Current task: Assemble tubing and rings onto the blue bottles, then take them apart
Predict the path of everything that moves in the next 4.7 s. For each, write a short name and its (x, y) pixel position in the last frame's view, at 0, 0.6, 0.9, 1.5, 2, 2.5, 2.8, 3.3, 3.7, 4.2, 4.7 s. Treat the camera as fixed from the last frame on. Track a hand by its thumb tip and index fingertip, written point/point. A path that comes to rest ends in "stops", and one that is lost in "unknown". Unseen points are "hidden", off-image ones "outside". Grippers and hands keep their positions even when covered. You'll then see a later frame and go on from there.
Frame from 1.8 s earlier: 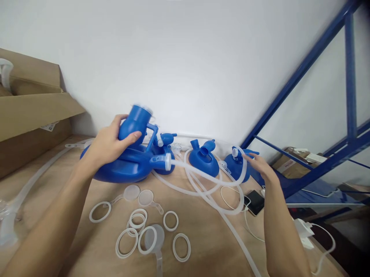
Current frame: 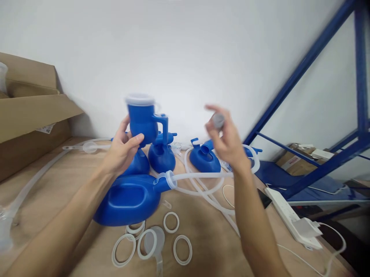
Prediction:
blue funnel cup with handle: (143, 123) (150, 143) (153, 142) (159, 154) (171, 158) (159, 150) (152, 146) (156, 148) (158, 147) (161, 150) (138, 144)
translucent white tube: (253, 168) (257, 144) (260, 144) (263, 150) (262, 147) (262, 140) (260, 139) (258, 141) (262, 150) (264, 148) (273, 162)
left hand: (149, 137)/(140, 115) (164, 159)/(156, 136) (167, 160)/(135, 113) (157, 165)/(152, 142) (169, 173)/(165, 148) unknown
right hand: (198, 132)/(194, 119) (174, 163)/(176, 168) (176, 161)/(178, 167) (184, 160)/(184, 162) (187, 160)/(187, 163) (190, 154)/(187, 148) (189, 155)/(187, 146) (193, 152)/(187, 146) (188, 150)/(185, 142) (186, 158)/(182, 148) (175, 168)/(174, 141)

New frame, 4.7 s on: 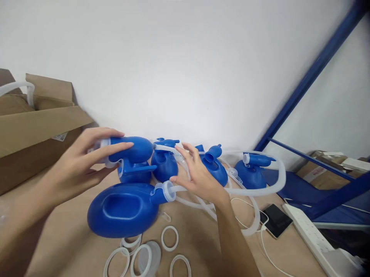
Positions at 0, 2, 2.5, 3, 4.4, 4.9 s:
blue urinal bottle: (124, 209) hidden (87, 169) (88, 170) (78, 178) (78, 178)
blue funnel cup with handle: (131, 152) hidden (74, 145) (81, 147) (75, 154) (75, 154)
translucent white tube: (282, 175) hidden (180, 106) (177, 98) (198, 155) (198, 155)
blue urinal bottle: (135, 173) (135, 173) (135, 173) (135, 173) (161, 196) (198, 204)
blue funnel cup with handle: (134, 169) (134, 169) (134, 169) (134, 169) (159, 157) (179, 181)
right hand: (171, 178)/(171, 148) (192, 168)/(189, 159) (182, 180)/(179, 168) (170, 188)/(166, 174) (167, 160)/(167, 151) (188, 190)/(186, 150)

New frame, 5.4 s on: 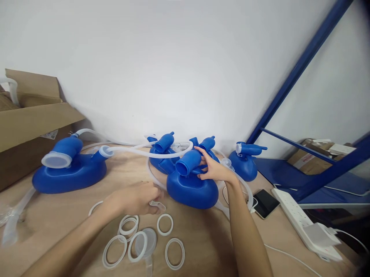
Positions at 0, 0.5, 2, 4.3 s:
blue funnel cup with handle: (189, 162) (189, 162) (193, 163) (197, 163)
small white ring: (165, 225) hidden (183, 170) (198, 170)
small white ring: (96, 209) (96, 209) (96, 209) (107, 203)
right hand: (197, 177)/(193, 147) (188, 176)/(192, 146) (190, 173)/(194, 152) (193, 178)/(193, 145)

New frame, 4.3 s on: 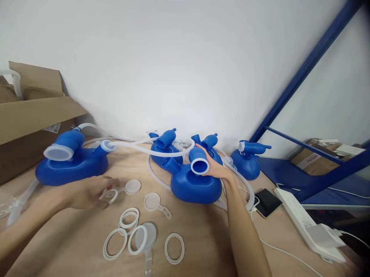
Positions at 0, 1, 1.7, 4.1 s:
blue funnel cup with handle: (198, 160) (198, 164) (193, 167) (205, 161)
small white ring: (199, 166) (201, 171) (191, 174) (188, 152)
small white ring: (108, 196) (165, 167) hidden (166, 161)
left hand: (103, 201)/(117, 189) (164, 173)/(169, 161) (176, 174)/(180, 160) unknown
right hand: (194, 175)/(195, 142) (193, 178)/(191, 146) (193, 186)/(191, 148) (209, 177)/(204, 148)

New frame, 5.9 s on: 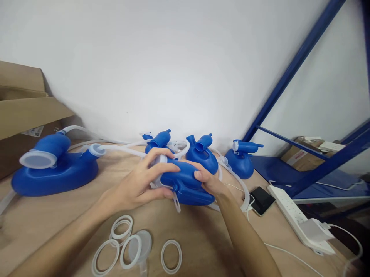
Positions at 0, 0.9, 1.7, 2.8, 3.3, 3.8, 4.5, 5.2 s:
translucent white tube: (187, 147) (187, 147) (187, 147) (187, 147) (187, 147) (187, 147) (187, 147) (174, 141)
blue urinal bottle: (194, 192) (194, 192) (194, 192) (194, 192) (190, 186) (211, 183) (221, 202) (272, 198)
blue funnel cup with handle: (182, 177) (169, 167) (168, 166) (170, 170) (112, 186) (98, 192) (105, 186) (105, 186)
small white ring: hidden hidden hidden hidden (159, 163) (173, 159) (176, 181) (231, 152)
translucent lid with tab: (159, 171) (155, 166) (155, 168) (162, 171) (107, 166) (109, 170) (120, 173) (120, 173)
left hand: (171, 192)/(180, 170) (167, 168)/(170, 167) (168, 170)/(170, 169) (175, 185)/(179, 167) (117, 171)/(121, 158) (117, 171)/(116, 165) (133, 160)/(134, 152) (124, 137)/(124, 141)
right hand: (187, 171)/(172, 162) (177, 177)/(170, 176) (179, 183)/(181, 185) (184, 177)/(183, 173) (184, 175)/(181, 159) (206, 169)/(203, 160) (213, 188)/(205, 172) (263, 179)/(263, 164)

